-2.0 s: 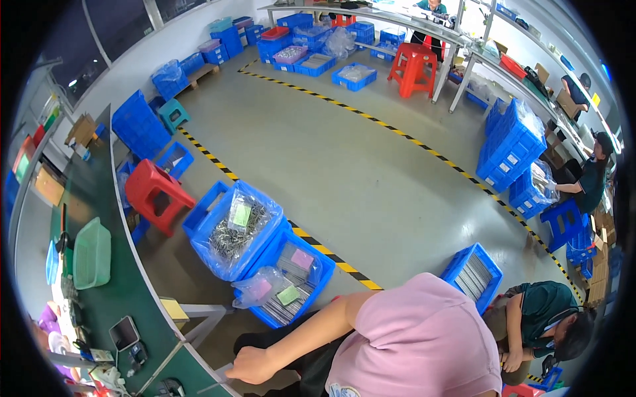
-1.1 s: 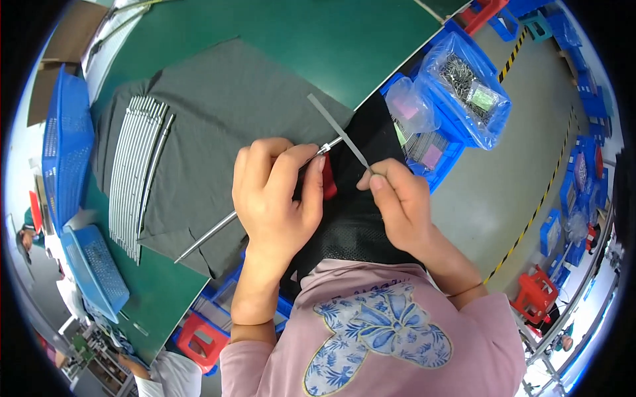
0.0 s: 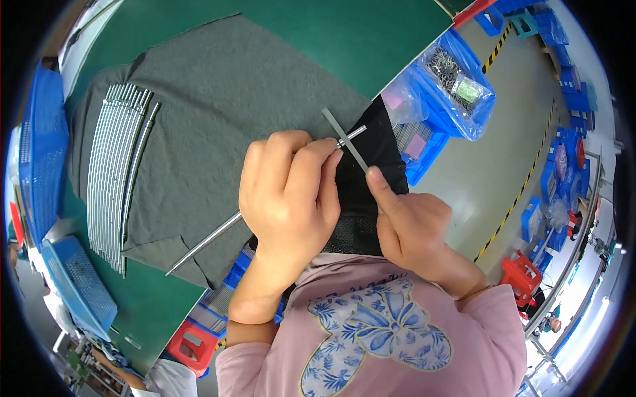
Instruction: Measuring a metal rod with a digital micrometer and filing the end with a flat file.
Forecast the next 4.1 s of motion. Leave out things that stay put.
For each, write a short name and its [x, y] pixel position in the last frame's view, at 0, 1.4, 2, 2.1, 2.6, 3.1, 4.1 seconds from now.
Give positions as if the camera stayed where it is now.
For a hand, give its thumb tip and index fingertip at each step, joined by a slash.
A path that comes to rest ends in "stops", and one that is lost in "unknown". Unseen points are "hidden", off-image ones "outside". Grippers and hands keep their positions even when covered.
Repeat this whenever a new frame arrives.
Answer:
flat metal file: [348, 143] [392, 124] [334, 143] [336, 142] [352, 137] [335, 136] [347, 151]
left hand: [327, 151]/[328, 147] [307, 153]/[303, 145] [294, 158]/[289, 151] [299, 157]/[294, 150] [315, 155]/[317, 146] [321, 150]/[324, 144] [324, 156]/[326, 150]
right hand: [386, 198]/[370, 164] [387, 110]/[379, 103] [349, 125]/[335, 132] [370, 91]/[361, 92] [376, 190]/[360, 187] [361, 180]/[352, 169] [375, 203]/[364, 171]

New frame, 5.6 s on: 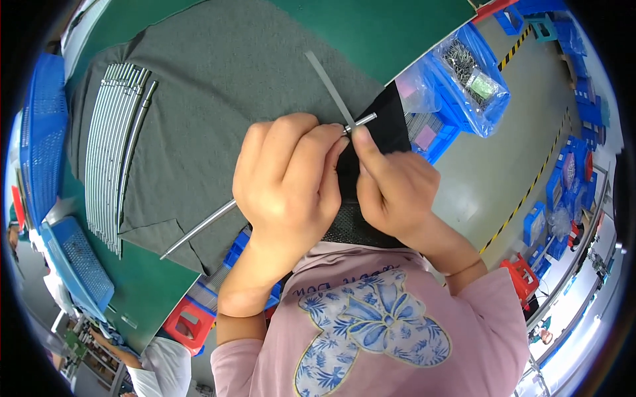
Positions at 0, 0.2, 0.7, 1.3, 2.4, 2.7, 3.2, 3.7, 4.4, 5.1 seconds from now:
flat metal file: [334, 94] [335, 99] [356, 131] [347, 121] [335, 103] [338, 113] [347, 127] [332, 104] [339, 126] [344, 143]
right hand: [369, 168]/[357, 135] [375, 173]/[361, 138] [376, 184]/[367, 151] [388, 188]/[371, 155] [365, 168]/[357, 136] [370, 170]/[360, 142] [391, 191]/[372, 157] [378, 179]/[362, 148] [388, 192]/[370, 160] [388, 196]/[373, 163]

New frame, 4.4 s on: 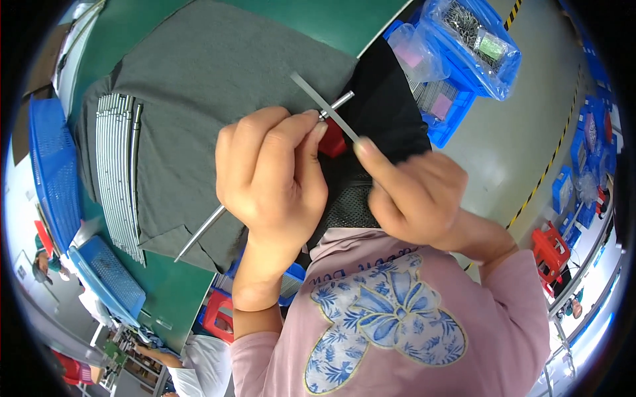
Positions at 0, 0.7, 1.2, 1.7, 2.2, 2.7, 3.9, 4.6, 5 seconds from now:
flat metal file: [328, 109] [337, 126] [319, 111] [297, 90] [375, 107] [364, 109] [360, 26] [382, 41] [350, 94]
right hand: [394, 171]/[364, 140] [395, 176]/[368, 144] [372, 163]/[354, 133] [366, 158]/[346, 126] [400, 164]/[397, 134] [391, 163]/[386, 131] [364, 89]/[356, 101] [404, 89]/[403, 91] [389, 137]/[378, 137]

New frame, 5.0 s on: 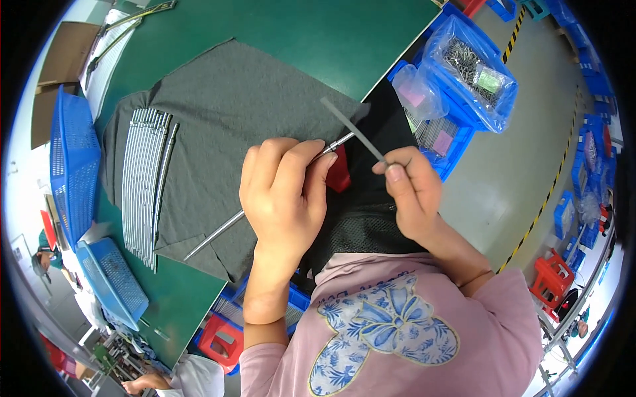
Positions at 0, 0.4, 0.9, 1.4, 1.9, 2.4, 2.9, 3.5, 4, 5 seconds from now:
flat metal file: [355, 131] [330, 138] [331, 138] [334, 144] [324, 136] [317, 127] [328, 136] [318, 125] [345, 153] [322, 126]
right hand: [387, 168]/[378, 168] [363, 170]/[353, 167] [356, 170]/[348, 171] [352, 170]/[346, 169] [345, 170]/[347, 171] [339, 162]/[343, 164] [337, 166]/[341, 164] [350, 164]/[350, 172] [360, 185]/[361, 189] [343, 167]/[345, 168]

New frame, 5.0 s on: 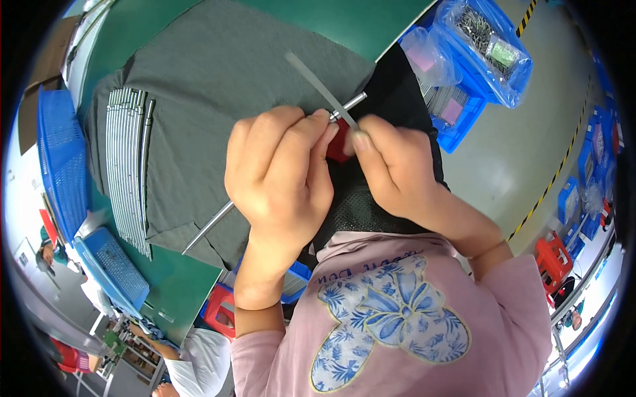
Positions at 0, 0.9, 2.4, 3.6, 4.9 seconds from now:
flat metal file: [325, 92] [311, 86] [336, 120] [408, 77] [329, 90]
right hand: [349, 139]/[352, 140] [350, 134]/[348, 143] [353, 154]/[365, 158] [412, 110]/[400, 123] [384, 148]/[358, 117]

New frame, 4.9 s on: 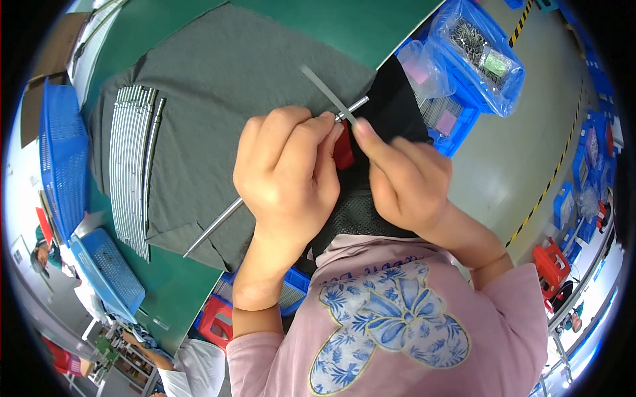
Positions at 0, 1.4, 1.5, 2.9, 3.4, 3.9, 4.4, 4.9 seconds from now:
flat metal file: [331, 96] [321, 89] [323, 91] [326, 99] [331, 110] [343, 125] [329, 111] [400, 59]
left hand: [329, 128]/[328, 122] [326, 133]/[325, 124] [326, 133]/[325, 124] [324, 131]/[323, 125] [323, 131]/[322, 125] [324, 131]/[323, 125] [322, 131]/[321, 126] [317, 131]/[312, 124]
right hand: [382, 152]/[359, 121] [372, 157]/[352, 127] [372, 158]/[353, 130] [387, 166]/[363, 135] [369, 155]/[353, 127] [373, 161]/[358, 132] [374, 161]/[358, 133] [366, 94]/[364, 88]

